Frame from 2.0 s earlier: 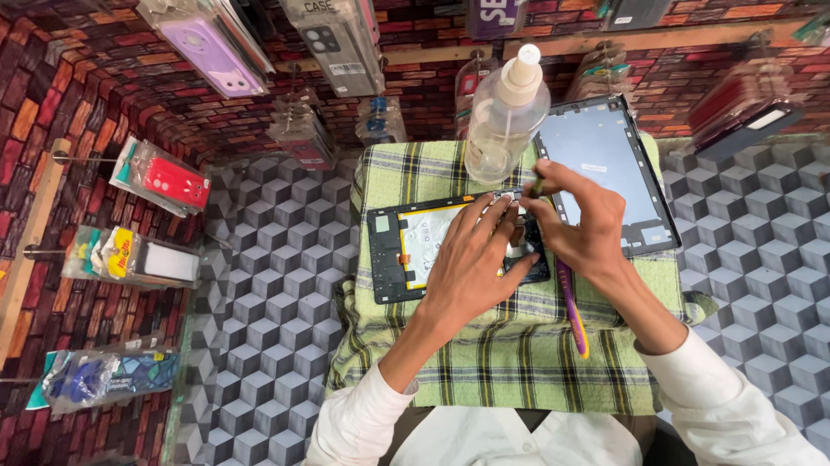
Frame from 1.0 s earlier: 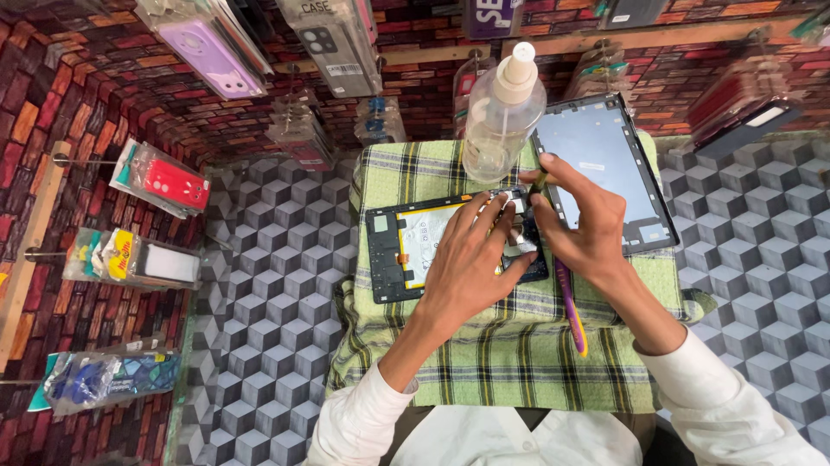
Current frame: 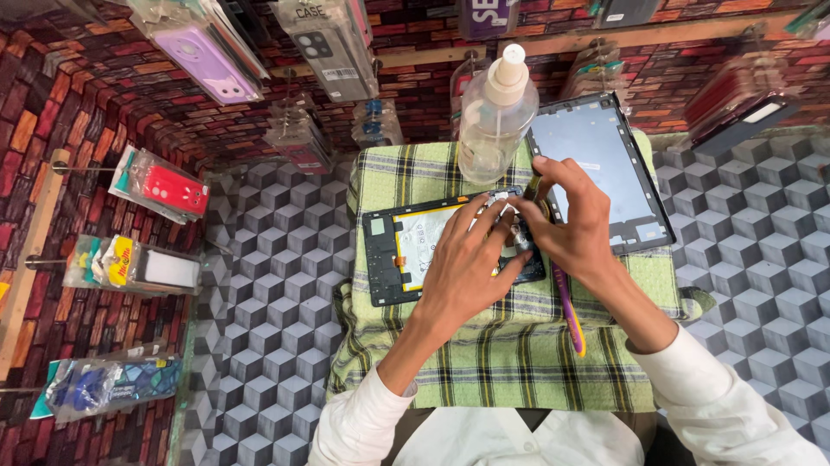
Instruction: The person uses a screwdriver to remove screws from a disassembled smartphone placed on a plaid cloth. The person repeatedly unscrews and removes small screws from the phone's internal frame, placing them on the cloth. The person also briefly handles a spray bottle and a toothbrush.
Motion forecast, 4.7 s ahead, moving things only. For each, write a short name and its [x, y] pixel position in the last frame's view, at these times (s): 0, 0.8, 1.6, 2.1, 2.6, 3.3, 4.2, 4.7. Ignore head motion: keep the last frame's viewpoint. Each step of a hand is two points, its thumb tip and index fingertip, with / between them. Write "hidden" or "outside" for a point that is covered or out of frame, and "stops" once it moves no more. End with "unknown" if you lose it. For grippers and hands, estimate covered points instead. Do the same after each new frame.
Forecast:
black and green precision screwdriver: [533, 185] [529, 184] [547, 178] [650, 176] [654, 187] [646, 197] [635, 200] [581, 201]
left hand: [524, 256]/[507, 213] [524, 251]/[510, 214] [524, 253]/[508, 207] [506, 232]/[506, 208] [508, 229]/[504, 216] [509, 230]/[505, 217] [525, 254]/[518, 225] [521, 254]/[514, 227]
right hand: [515, 199]/[539, 154] [519, 199]/[535, 152] [529, 198]/[569, 150] [621, 189]/[701, 157] [628, 199]/[702, 170] [619, 208]/[690, 176] [603, 215]/[685, 178] [550, 218]/[626, 175]

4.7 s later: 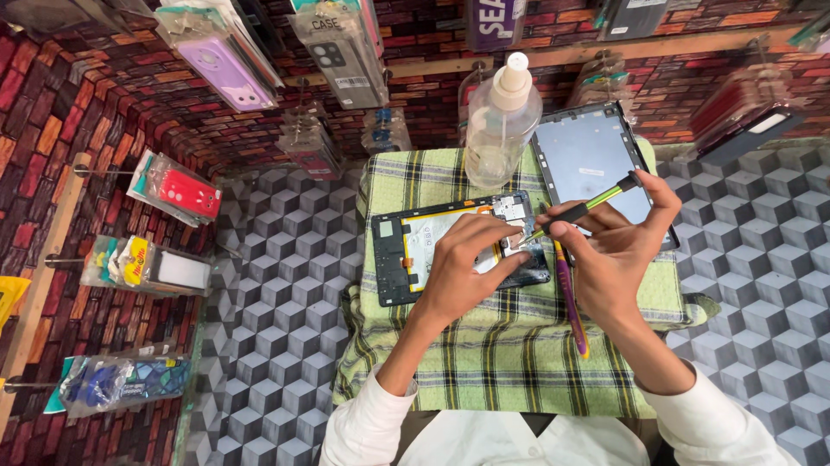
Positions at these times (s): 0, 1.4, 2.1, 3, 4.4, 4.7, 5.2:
black and green precision screwdriver: [584, 207] [586, 209] [584, 213] [587, 214] [535, 182] stops
left hand: [524, 259]/[518, 233] [517, 254]/[515, 243] [516, 255]/[514, 246] [506, 245]/[511, 226] [544, 303]/[503, 245] [534, 294]/[504, 246] [550, 332]/[507, 251]
right hand: [553, 223]/[627, 182] [558, 220]/[632, 184] [554, 226]/[627, 191] [557, 226]/[631, 193] [523, 199]/[568, 151] [525, 197]/[570, 150] [519, 199]/[560, 154]

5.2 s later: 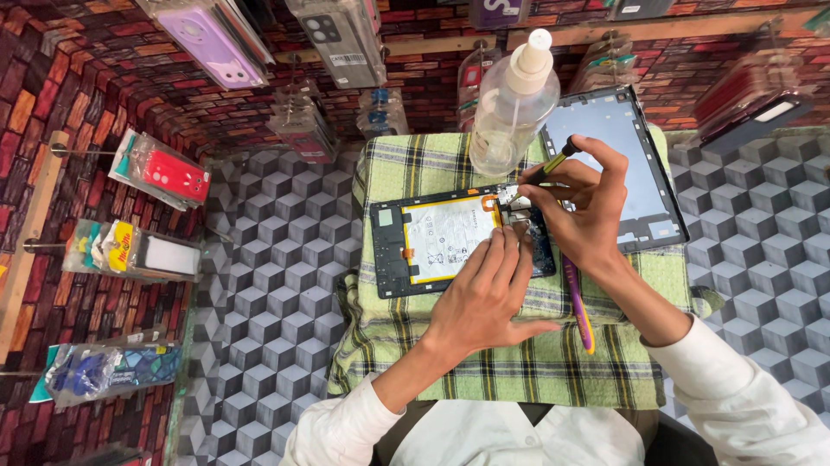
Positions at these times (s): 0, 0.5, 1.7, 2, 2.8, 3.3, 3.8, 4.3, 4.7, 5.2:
black and green precision screwdriver: [542, 171] [533, 176] [506, 199] [514, 189] [519, 192] [525, 184] [524, 181] stops
clear spray bottle with white nozzle: [514, 109] [514, 109] [517, 118] [527, 128] [615, 117] [470, 56] [416, 95] [413, 111] [406, 133] [403, 132]
left hand: [557, 327]/[514, 242] [554, 320]/[515, 243] [555, 320]/[515, 246] [554, 319]/[515, 244] [603, 163]/[626, 76] [497, 80]/outside [445, 129]/[396, 39] [451, 160]/[403, 61] [440, 187]/[406, 88] [331, 177]/[301, 136]
right hand: [529, 187]/[576, 140] [523, 193]/[560, 145] [493, 204]/[509, 182] [510, 202]/[527, 172] [518, 202]/[527, 178] [518, 199]/[537, 165] stops

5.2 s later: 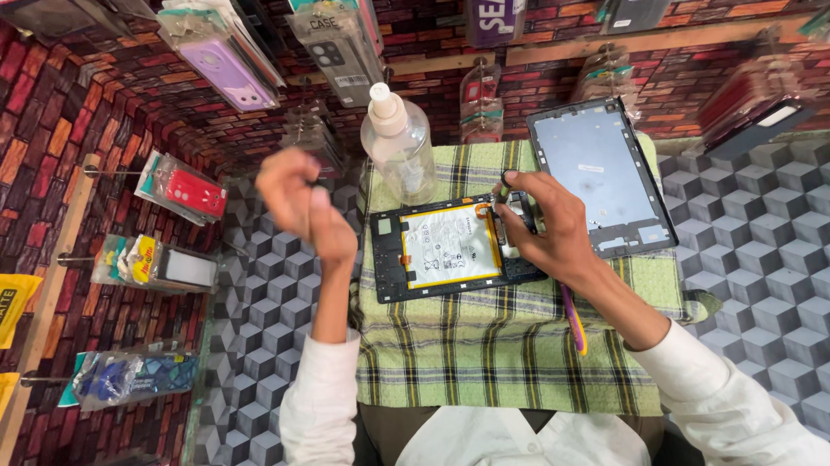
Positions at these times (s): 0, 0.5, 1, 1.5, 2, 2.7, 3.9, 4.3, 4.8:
black and green precision screwdriver: [501, 189] [494, 190] [494, 191] [501, 192] [493, 191] [499, 195] [624, 181] [636, 201] [615, 206]
left hand: [324, 188]/[299, 153] [513, 273]/[503, 242] [527, 285]/[506, 241] [524, 284]/[503, 243] [524, 285]/[504, 247] [524, 283]/[503, 245] [524, 279]/[494, 220] [526, 279]/[488, 224] [527, 279]/[489, 227]
right hand: [498, 209]/[511, 173] [495, 211]/[505, 174] [494, 210]/[501, 174] [490, 204]/[507, 164] [488, 213]/[506, 171] [489, 209]/[506, 169] [601, 196]/[672, 163] [619, 218]/[681, 181] [594, 225]/[651, 181]

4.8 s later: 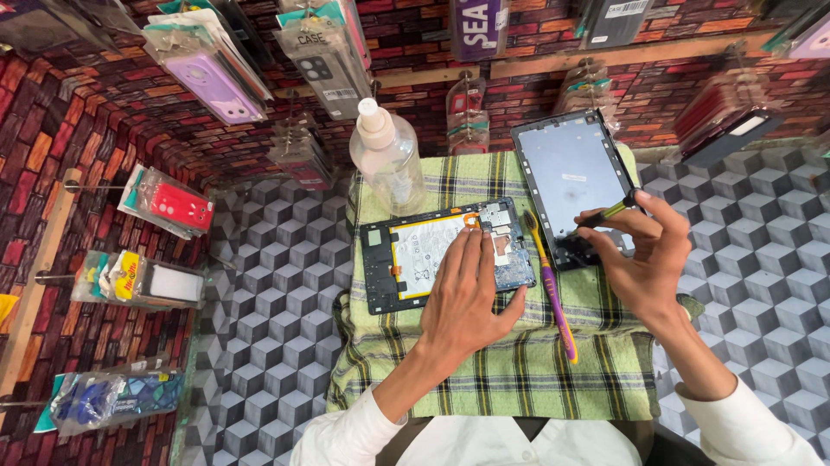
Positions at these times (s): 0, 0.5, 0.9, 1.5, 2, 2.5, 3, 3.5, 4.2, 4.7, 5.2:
black and green precision screwdriver: [604, 215] [599, 215] [607, 225] [631, 196] [634, 194] [637, 197] [638, 195] [633, 198] [631, 200] [629, 203] [624, 201]
left hand: [521, 289]/[482, 238] [520, 288]/[482, 237] [515, 286]/[501, 239] [549, 253]/[543, 222] [568, 235]/[560, 229] [565, 237]/[562, 232] [571, 240]/[570, 218] [570, 238]/[565, 230] [567, 239]/[561, 233] [571, 247]/[561, 216] [478, 259]/[487, 238]
right hand: [585, 233]/[638, 190] [581, 234]/[635, 193] [586, 243]/[657, 197] [604, 209]/[683, 175] [606, 208]/[687, 175] [613, 208]/[693, 176] [612, 209]/[693, 175] [613, 208]/[693, 173] [607, 214]/[683, 179] [605, 216]/[680, 182] [600, 214]/[674, 180]

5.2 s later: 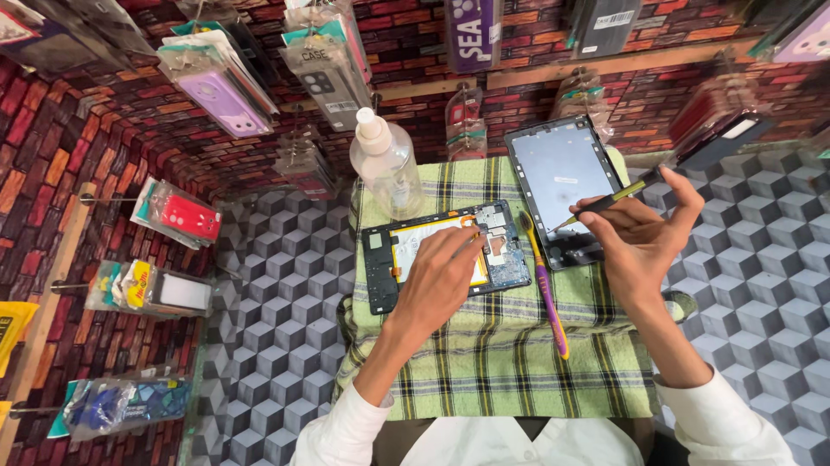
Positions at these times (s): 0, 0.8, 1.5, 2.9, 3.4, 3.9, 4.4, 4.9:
black and green precision screwdriver: [610, 199] [519, 213] stops
left hand: [472, 259]/[480, 239] [483, 275]/[483, 243] stops
right hand: [588, 213]/[656, 178] [511, 236]/[541, 186] [507, 237]/[532, 191] [508, 240]/[534, 192] [506, 239]/[532, 190] [511, 235]/[544, 186] [512, 235]/[547, 187] [511, 239]/[539, 190]

